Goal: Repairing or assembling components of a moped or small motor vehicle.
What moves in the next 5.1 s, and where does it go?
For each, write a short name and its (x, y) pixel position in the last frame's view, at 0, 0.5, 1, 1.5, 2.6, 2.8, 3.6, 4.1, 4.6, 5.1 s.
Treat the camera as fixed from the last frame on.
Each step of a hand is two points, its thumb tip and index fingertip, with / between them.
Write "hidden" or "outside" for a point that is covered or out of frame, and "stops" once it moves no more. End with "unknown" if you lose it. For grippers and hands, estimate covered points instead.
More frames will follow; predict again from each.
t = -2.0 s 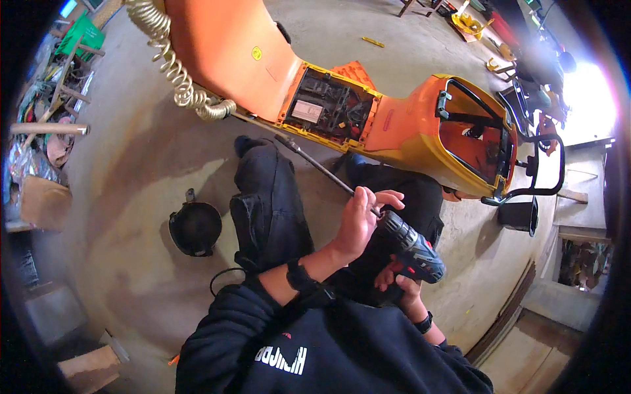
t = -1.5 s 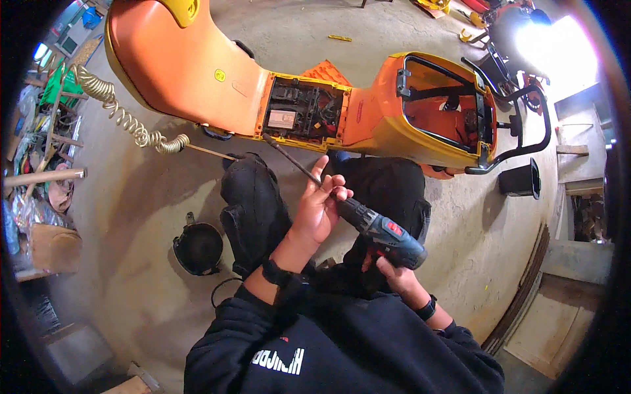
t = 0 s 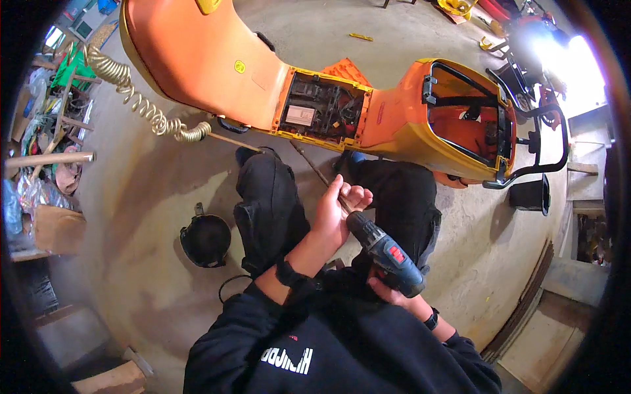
blue cordless drill: (389, 256) (388, 271) (385, 273) (385, 271) (386, 269) (397, 262) (399, 262) (430, 291) (442, 251) (518, 255)
long metal socket bit: (320, 175) (331, 177) (331, 173) (331, 173) (336, 170) (332, 168) (328, 176) (388, 174) (378, 165) (445, 134)
left hand: (336, 174)/(343, 192) (356, 192)/(359, 213) (358, 191)/(361, 211) (360, 191)/(359, 211) (363, 189)/(357, 212) (359, 183)/(367, 202) (325, 158)/(328, 180) (436, 230)/(442, 244) (410, 180)/(418, 196) (482, 166)/(492, 182)
right hand: (371, 283)/(374, 271) (367, 287)/(367, 271) (369, 286)/(368, 280) (367, 287)/(365, 276) (369, 287)/(366, 270) (374, 288)/(374, 264) (377, 292)/(376, 269) (418, 278)/(405, 276) (422, 271)/(425, 252) (501, 287)/(491, 277)

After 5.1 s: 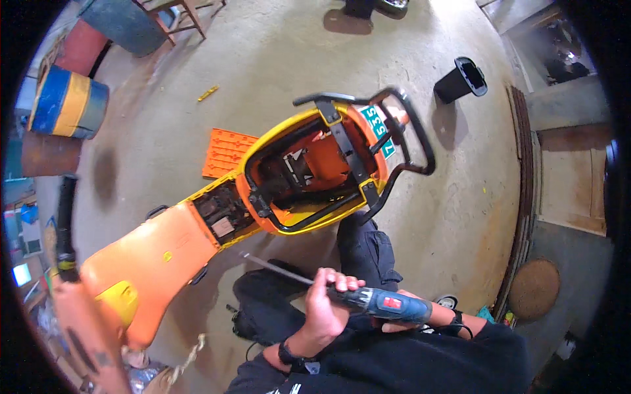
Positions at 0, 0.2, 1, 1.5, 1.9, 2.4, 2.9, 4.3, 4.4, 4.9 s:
blue cordless drill: (388, 304) (449, 315) (443, 310) (461, 292) (451, 293) (454, 279) (442, 279) (452, 271) (453, 271) (454, 264)
long metal socket bit: (281, 270) (374, 249) (391, 229) (397, 221) (397, 225) (395, 216) (391, 212) (396, 211) stops
left hand: (321, 268)/(331, 281) (394, 253)/(405, 260) (377, 209)/(381, 209) (383, 206)/(384, 204) (378, 204)/(382, 204) (378, 203)/(383, 204) (379, 199)/(388, 202) (377, 199)/(387, 200) (377, 199)/(386, 200) (383, 196)/(386, 195)
right hand: (381, 328)/(377, 319) (448, 350)/(452, 340) (452, 334)/(448, 292) (472, 312)/(461, 275) (463, 324)/(453, 278) (460, 315)/(453, 278) (458, 312)/(460, 283) (459, 308)/(460, 285) (460, 307)/(460, 286) (463, 306)/(462, 279)

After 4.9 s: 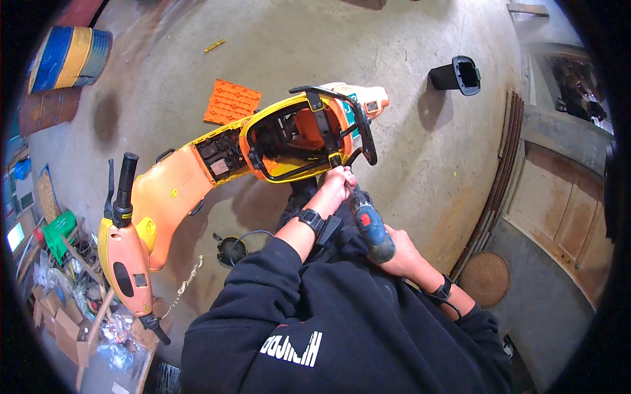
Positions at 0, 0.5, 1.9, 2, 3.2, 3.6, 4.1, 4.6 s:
blue cordless drill: (371, 227) (365, 232) (368, 239) (368, 239) (369, 246) (376, 253) (393, 253) (400, 236)
long metal socket bit: (348, 180) (344, 183) (343, 182) (343, 182) (342, 185) (344, 192) (346, 196) (354, 186)
left hand: (344, 167)/(347, 167) (344, 173)/(344, 171) (322, 164)/(334, 166) (321, 163)/(333, 165) (328, 159)/(335, 158) (324, 162)/(334, 166) (324, 168)/(328, 172) (294, 163)/(299, 162)
right hand: (371, 254)/(375, 238) (368, 257)/(374, 243) (368, 261)/(374, 248) (368, 261)/(374, 249) (381, 264)/(381, 241) (389, 266)/(386, 246) (410, 266)/(401, 246) (415, 259)/(406, 240)

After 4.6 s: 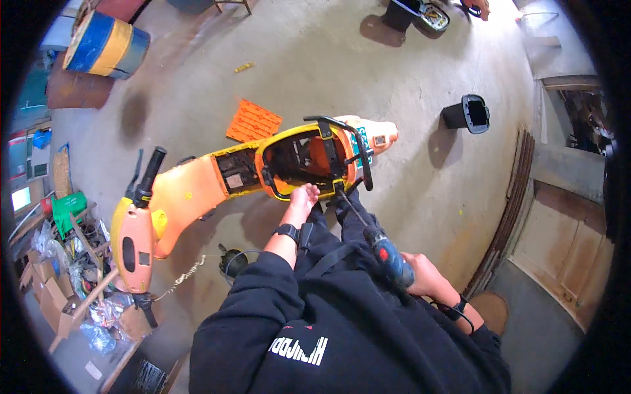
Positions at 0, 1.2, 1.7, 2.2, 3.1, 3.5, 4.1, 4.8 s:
blue cordless drill: (388, 257) (374, 239) (372, 237) (373, 238) (379, 225) (392, 228) (389, 238) (395, 240)
left hand: (305, 184)/(309, 184) (284, 204)/(289, 200) (281, 202)/(286, 198) (281, 201)/(286, 197) (289, 196)/(294, 194) (317, 198)/(323, 198) (335, 195)/(343, 199) (342, 190)/(349, 194)
right hand: (400, 280)/(393, 261) (371, 260)/(373, 257) (369, 259)/(372, 256) (369, 259)/(373, 258) (372, 247)/(375, 240) (388, 250)/(386, 244) (396, 258)/(397, 241) (400, 262)/(402, 240)

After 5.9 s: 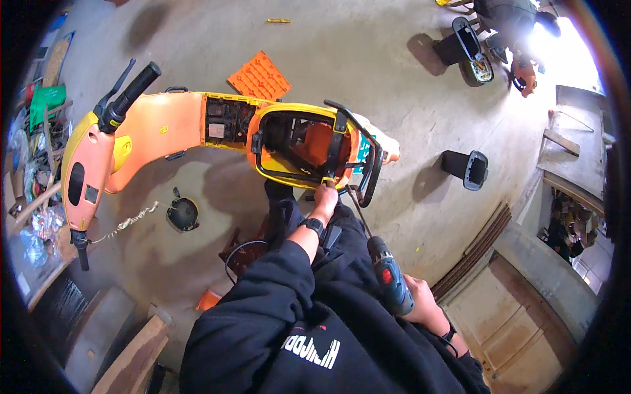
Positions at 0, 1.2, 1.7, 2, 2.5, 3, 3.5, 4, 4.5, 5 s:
blue cordless drill: (390, 278) (371, 226) (351, 229) (385, 209) (383, 208) (383, 183) (394, 192) (393, 189) (379, 201) (377, 209)
long metal socket bit: (359, 212) (337, 164) (343, 166) (354, 156) (353, 153) (348, 136) (351, 139) stops
left hand: (331, 180)/(330, 188) (330, 167)/(337, 170) (345, 150)/(347, 162) (345, 138)/(348, 151) (347, 138)/(349, 149) (340, 135)/(345, 144) (317, 147)/(323, 153) unknown
right hand: (391, 303)/(394, 282) (360, 257)/(367, 240) (351, 258)/(361, 230) (377, 238)/(384, 226) (379, 234)/(384, 224) (380, 214)/(382, 199) (392, 226)/(391, 216) (383, 218)/(385, 216) (377, 233)/(381, 216) (375, 240)/(379, 215)

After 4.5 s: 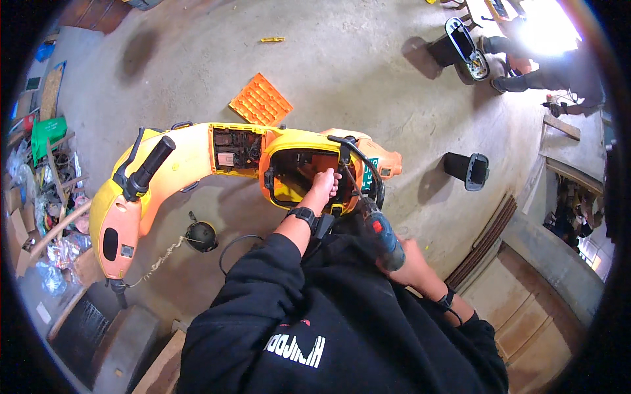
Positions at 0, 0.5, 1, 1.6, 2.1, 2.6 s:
blue cordless drill: (382, 235) (380, 241) (381, 243) (378, 246) stops
left hand: (331, 169)/(339, 177) (335, 164)/(342, 171) (339, 158)/(342, 168) (346, 157)/(345, 163) stops

